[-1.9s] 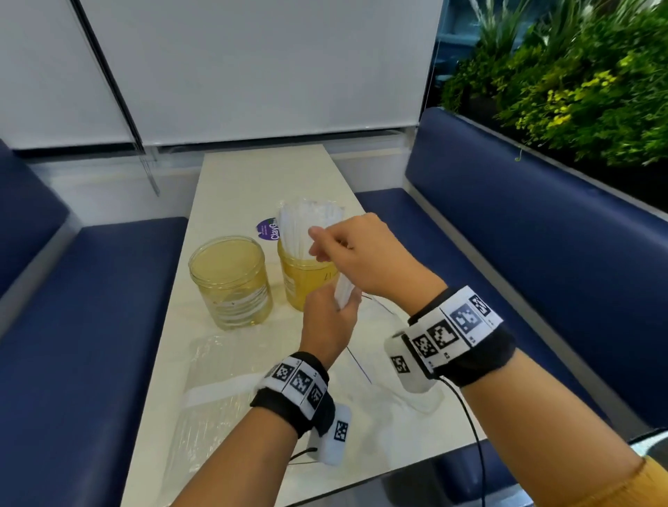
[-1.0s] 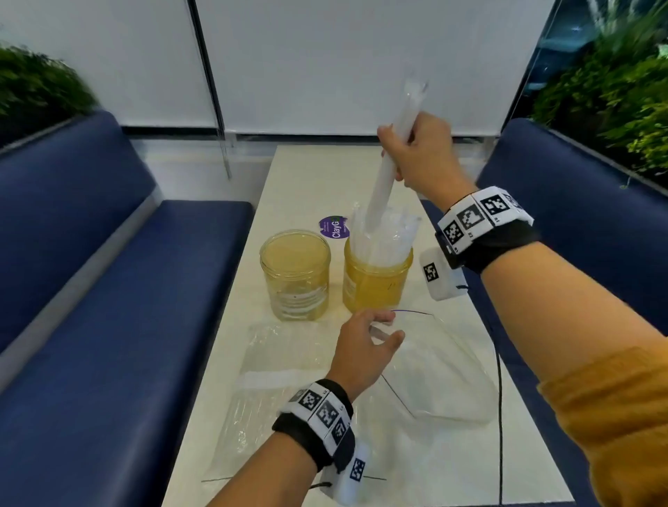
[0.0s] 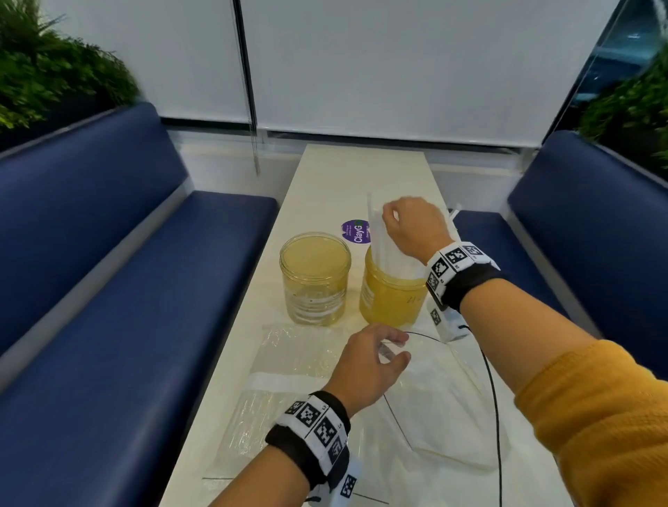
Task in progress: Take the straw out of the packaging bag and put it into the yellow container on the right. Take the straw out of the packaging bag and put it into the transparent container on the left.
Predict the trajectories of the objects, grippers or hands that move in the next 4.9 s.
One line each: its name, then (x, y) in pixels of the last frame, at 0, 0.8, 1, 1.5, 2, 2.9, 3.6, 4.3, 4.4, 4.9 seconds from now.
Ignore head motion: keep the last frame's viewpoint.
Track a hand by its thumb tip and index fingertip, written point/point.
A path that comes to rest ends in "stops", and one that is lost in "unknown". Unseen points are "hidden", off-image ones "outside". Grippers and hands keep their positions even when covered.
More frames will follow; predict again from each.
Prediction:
empty clear zip bag: (444, 397) (451, 397) (450, 398) (461, 383) (501, 399) (452, 414) (468, 425) stops
clear zip bag of transparent straws: (280, 397) (280, 397) (280, 397) (280, 397) (280, 397) (328, 390) (343, 336) (330, 376) (329, 378) (340, 379)
left hand: (408, 351)/(407, 338) (409, 349)/(412, 336) (405, 352)/(411, 339) (405, 352)/(423, 311) (398, 367)/(391, 369) (358, 366)/(349, 369) (326, 355)/(328, 335) (322, 389)/(309, 407) (325, 379)/(312, 400) (353, 391)/(335, 410)
right hand: (389, 203)/(396, 227) (417, 225)/(417, 237) (394, 204)/(401, 182) (420, 285)/(433, 267) (569, 383)/(547, 369) (465, 401)/(471, 391) (362, 325)/(352, 352) (344, 311)/(358, 345) (337, 315)/(361, 346) (349, 354)/(347, 391)

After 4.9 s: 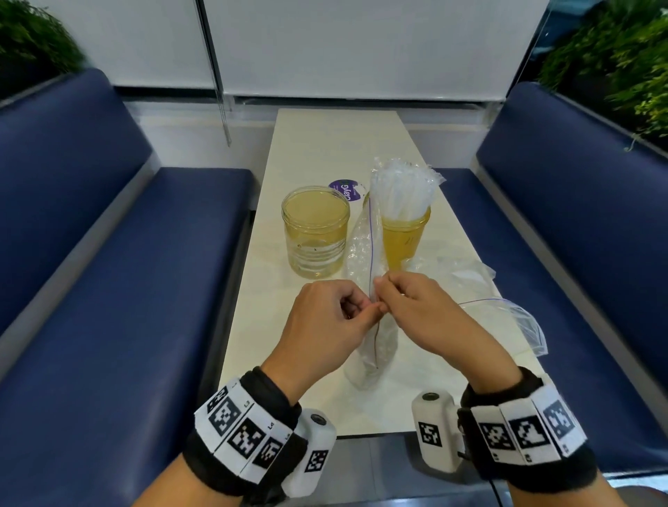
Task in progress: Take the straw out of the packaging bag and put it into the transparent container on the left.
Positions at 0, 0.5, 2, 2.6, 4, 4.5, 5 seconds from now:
clear zip bag of transparent straws: (369, 298) (370, 302) (370, 313) (368, 310) (354, 322) (349, 321) (340, 325)
bunch of transparent straws: hidden hidden hidden hidden hidden (304, 232) (282, 216)
left hand: (385, 303)/(371, 320) (371, 292)/(365, 317) (352, 282)/(340, 307) (335, 269)/(324, 258) (331, 287)/(319, 235) (352, 254)/(318, 249) (315, 258)/(313, 256)
right hand: (376, 275)/(378, 306) (377, 277)/(378, 307) (383, 295)/(399, 319) (395, 267)/(420, 271) (327, 248)/(344, 244) (270, 192)/(296, 190) (265, 228)/(300, 238)

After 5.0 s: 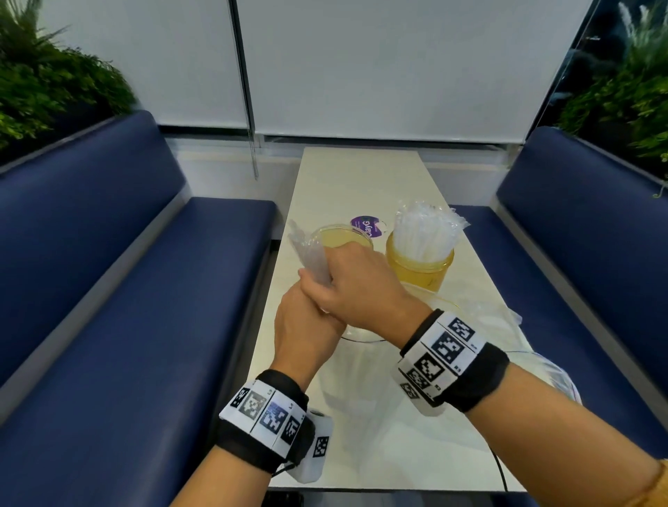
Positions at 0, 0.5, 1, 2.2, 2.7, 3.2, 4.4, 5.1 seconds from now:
clear zip bag of transparent straws: (365, 371) (357, 357) (330, 353) (328, 372) (308, 364) (320, 371) (311, 372) (313, 350)
bunch of transparent straws: (316, 263) (354, 127) (340, 235) (325, 241) (325, 241) hidden hidden hidden
bunch of transparent straws: hidden hidden hidden hidden hidden (290, 288) (275, 251) (338, 203)
left hand: (341, 299)/(340, 299) (323, 311)/(308, 298) (278, 328)/(271, 312) (258, 319)/(284, 283) (278, 303)/(283, 265) (337, 308)/(300, 282) (319, 299)/(296, 292) (285, 319)/(289, 279)
right hand: (297, 271)/(331, 283) (337, 99)/(355, 137) (324, 233)/(349, 245) (278, 329)/(272, 313) (285, 287)/(284, 284) (277, 244)/(276, 244) (265, 238)/(276, 246) (333, 179)/(343, 186)

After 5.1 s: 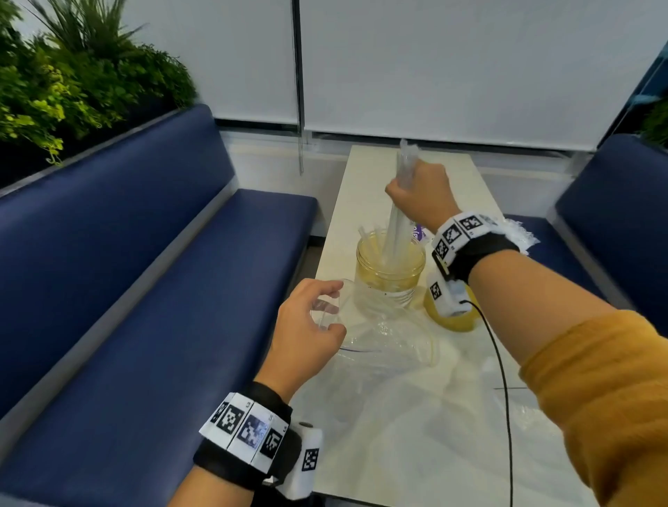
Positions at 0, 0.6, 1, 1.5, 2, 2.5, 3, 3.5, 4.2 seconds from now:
clear zip bag of transparent straws: (365, 361) (372, 362) (368, 364) (370, 381) (375, 376) (383, 375) (380, 372) (362, 371) (361, 367)
bunch of transparent straws: (399, 209) (381, 248) (375, 242) (388, 249) (388, 249) hidden hidden hidden hidden
bunch of transparent straws: hidden hidden hidden hidden hidden (395, 312) (399, 294) (470, 152) (392, 246)
left hand: (337, 325)/(346, 285) (350, 325)/(359, 286) (352, 329)/(365, 283) (368, 339)/(380, 286) (383, 344)/(382, 287) (402, 316)/(382, 308) (400, 302)/(387, 305) (388, 312)/(375, 298) (368, 308)/(372, 295)
right hand: (394, 183)/(404, 191) (379, 228)/(389, 187) (382, 237)/(386, 244) (369, 340)/(379, 326) (382, 307)/(387, 308) (382, 268)/(387, 270) (362, 296)/(382, 265) (466, 110)/(470, 147) (375, 241)/(398, 242)

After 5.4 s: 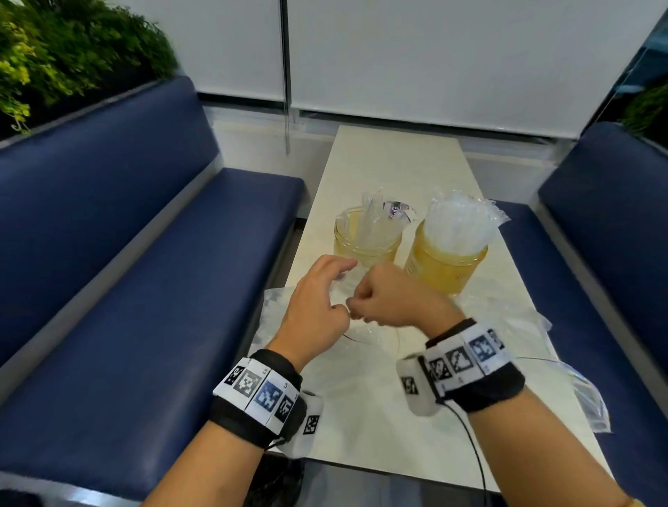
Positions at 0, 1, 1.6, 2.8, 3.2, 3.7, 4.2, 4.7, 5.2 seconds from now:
clear zip bag of transparent straws: (339, 345) (339, 350) (339, 346) (338, 333) (335, 328) (326, 325) (331, 327) (334, 315) (341, 313)
bunch of transparent straws: hidden hidden (352, 293) (335, 247) (356, 201) (385, 159) (369, 205) (357, 216) hidden
left hand: (333, 311)/(357, 266) (329, 320)/(357, 272) (378, 318)/(357, 263) (343, 255)/(336, 267) (348, 259)/(332, 264) (336, 261)/(331, 267) (330, 255)/(327, 257) (325, 245)/(322, 248) (334, 240)/(333, 241)
right hand: (354, 302)/(363, 318) (350, 324)/(365, 319) (352, 266)/(364, 265) (313, 237)/(329, 253) (360, 162)/(373, 198) (406, 114)/(403, 156) (365, 174)/(377, 189) (361, 189)/(363, 163) (338, 247)/(346, 267)

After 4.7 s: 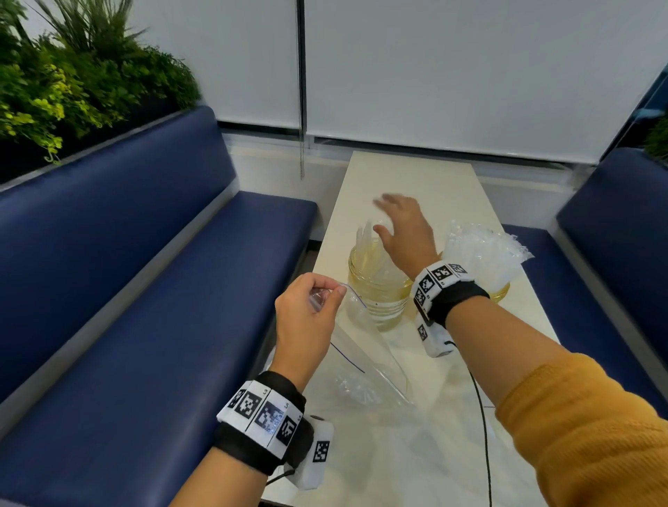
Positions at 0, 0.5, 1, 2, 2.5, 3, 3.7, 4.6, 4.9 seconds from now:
clear zip bag of transparent straws: (350, 361) (357, 358) (360, 352) (367, 362) (360, 379) (361, 380) (359, 381) (344, 373) (332, 369)
bunch of transparent straws: hidden hidden hidden hidden hidden hidden (397, 300) (362, 281) (422, 174)
left hand: (341, 285)/(338, 288) (350, 280)/(349, 281) (346, 264)/(358, 282) (353, 330)/(378, 270) (349, 348)/(379, 291) (364, 360)/(376, 293) (374, 313)/(364, 324) (360, 306)/(344, 312) (346, 310)/(339, 295)
right hand: (376, 223)/(378, 197) (354, 288)/(362, 308) (379, 300)/(384, 303) (372, 331)/(365, 320) (359, 359)/(369, 347) (363, 347)/(361, 324) (422, 207)/(407, 249) (357, 244)/(370, 244) (447, 114)/(456, 115)

